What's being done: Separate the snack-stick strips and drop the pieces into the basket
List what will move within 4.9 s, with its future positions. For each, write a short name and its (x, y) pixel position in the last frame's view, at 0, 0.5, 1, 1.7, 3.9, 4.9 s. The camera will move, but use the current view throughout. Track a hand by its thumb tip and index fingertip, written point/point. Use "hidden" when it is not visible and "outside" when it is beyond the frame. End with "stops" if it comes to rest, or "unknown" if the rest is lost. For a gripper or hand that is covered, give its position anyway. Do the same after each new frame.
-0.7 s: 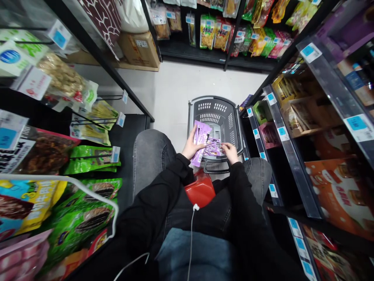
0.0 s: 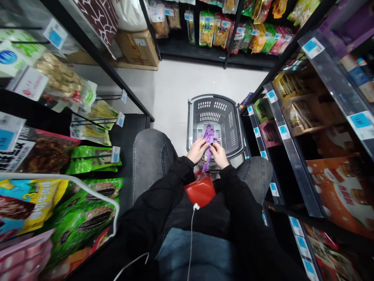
purple snack-stick packet: (207, 148) (209, 156) (211, 148) (210, 156) (201, 142) (195, 142)
purple snack-stick packet: (207, 137) (207, 137) (208, 142) (208, 140) (188, 135) (194, 135)
purple snack-stick packet: (205, 139) (204, 139) (205, 146) (205, 146) (185, 135) (190, 138)
left hand: (210, 144)/(210, 144) (208, 142)/(208, 147) (212, 146)/(212, 152) (210, 143)/(210, 146) (192, 130)/(195, 135) (186, 130)/(197, 138)
right hand: (210, 146)/(210, 148) (208, 147)/(209, 142) (214, 144)/(213, 146) (210, 148)/(209, 147) (213, 146)/(210, 145) (202, 151)/(202, 152)

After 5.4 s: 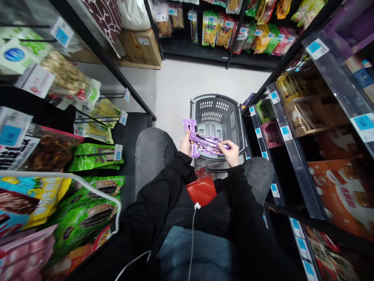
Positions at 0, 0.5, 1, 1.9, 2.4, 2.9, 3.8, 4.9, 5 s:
purple snack-stick packet: (207, 141) (213, 140) (213, 143) (213, 160) (232, 148) hidden hidden hidden hidden
purple snack-stick packet: (192, 137) (195, 139) (194, 138) (201, 165) (201, 153) (202, 142) (211, 150) (210, 141) (209, 142)
purple snack-stick packet: (189, 135) (192, 137) (191, 138) (198, 166) (198, 153) (198, 141) (202, 155) (204, 144) (204, 144)
left hand: (189, 128)/(199, 133) (193, 129)/(203, 133) (197, 131)/(200, 138) (217, 163)/(214, 162) (210, 165)/(211, 164) (205, 141)/(197, 128) (213, 148)/(216, 144) (212, 142)/(211, 146) (212, 143)/(211, 148)
right hand: (219, 145)/(220, 145) (231, 140)/(227, 138) (224, 146)/(226, 145) (222, 142)/(221, 144) (251, 140)/(247, 140) (231, 142)/(233, 142) (219, 142)/(219, 143) (211, 147)/(214, 138) (211, 147)/(213, 139)

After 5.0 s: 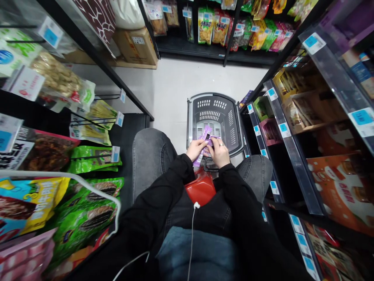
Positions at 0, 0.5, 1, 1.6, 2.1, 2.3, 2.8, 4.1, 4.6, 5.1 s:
purple snack-stick packet: (207, 141) (205, 141) (205, 143) (204, 146) (203, 143) (199, 143) (197, 141) (196, 141) (194, 138) (216, 139)
purple snack-stick packet: (202, 144) (201, 144) (201, 146) (201, 145) (200, 145) (196, 143) (193, 145) (189, 144) (187, 144) (198, 141)
left hand: (210, 142)/(209, 147) (206, 141)/(206, 147) (209, 141)/(209, 146) (206, 141)/(208, 145) (207, 141)/(207, 143) (201, 139)/(201, 141) (192, 135)/(192, 137) (187, 133)/(187, 134) (183, 128)/(183, 132) (208, 142)/(205, 140)
right hand: (209, 146)/(211, 138) (208, 147)/(206, 138) (210, 145)/(208, 139) (208, 145)/(208, 141) (211, 143)/(209, 143) (204, 147)/(204, 145) (209, 152)/(206, 147) (212, 154)/(206, 149) (211, 144)/(208, 142) (237, 136)/(237, 138)

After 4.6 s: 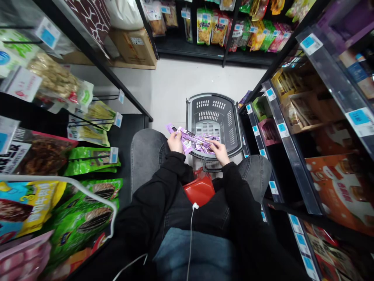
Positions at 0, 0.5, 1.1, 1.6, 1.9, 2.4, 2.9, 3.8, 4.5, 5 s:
purple snack-stick packet: (193, 139) (215, 139) (222, 151) (217, 150) (220, 153) (234, 149) hidden hidden hidden hidden
purple snack-stick packet: (185, 144) (196, 142) (198, 168) (201, 167) (201, 169) (197, 151) (197, 140) (210, 149) (201, 144) (198, 144)
left hand: (182, 129)/(181, 133) (206, 142)/(204, 140) (216, 164)/(215, 167) (217, 159)/(218, 159) (215, 167)/(218, 163) (204, 155)/(208, 150) (199, 135)/(203, 133) (211, 150)/(211, 145) (203, 138)/(201, 142) (192, 133)/(192, 136)
right hand: (209, 145)/(207, 142) (235, 136)/(236, 138) (229, 137)/(232, 133) (218, 143)/(223, 133) (228, 136)/(224, 139) (254, 137)/(248, 138) (225, 142)/(226, 141) (214, 145)/(213, 139) (204, 146)/(204, 139) (207, 156)/(205, 149)

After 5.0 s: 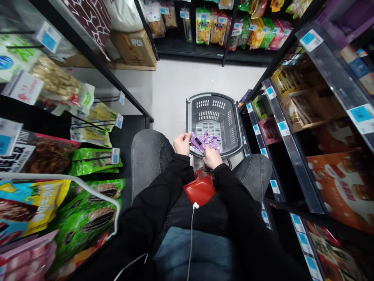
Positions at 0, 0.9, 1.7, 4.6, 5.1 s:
purple snack-stick packet: (198, 144) (200, 138) (212, 158) hidden hidden
left hand: (191, 133)/(192, 136) (185, 129)/(184, 129) (214, 156)/(210, 157) unknown
right hand: (207, 156)/(205, 149) (217, 140)/(215, 140) (212, 145)/(212, 141) unknown

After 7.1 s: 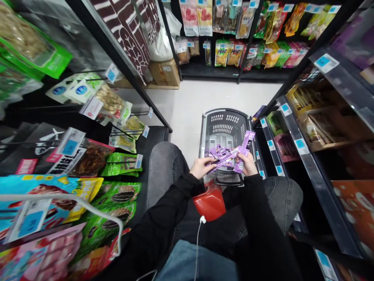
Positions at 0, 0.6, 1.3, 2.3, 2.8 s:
purple snack-stick packet: (227, 158) (220, 160) (216, 176) (219, 177) (226, 174)
purple snack-stick packet: (244, 150) (232, 153) (235, 153) (233, 152) (241, 150)
left hand: (216, 165)/(216, 161) (217, 167)/(217, 159) (221, 168)/(221, 166) (221, 181)/(224, 175) (220, 191)/(230, 176)
right hand: (237, 154)/(238, 151) (224, 156)/(226, 153) (227, 153)/(227, 154) (225, 154)/(227, 154) (232, 151)/(233, 152)

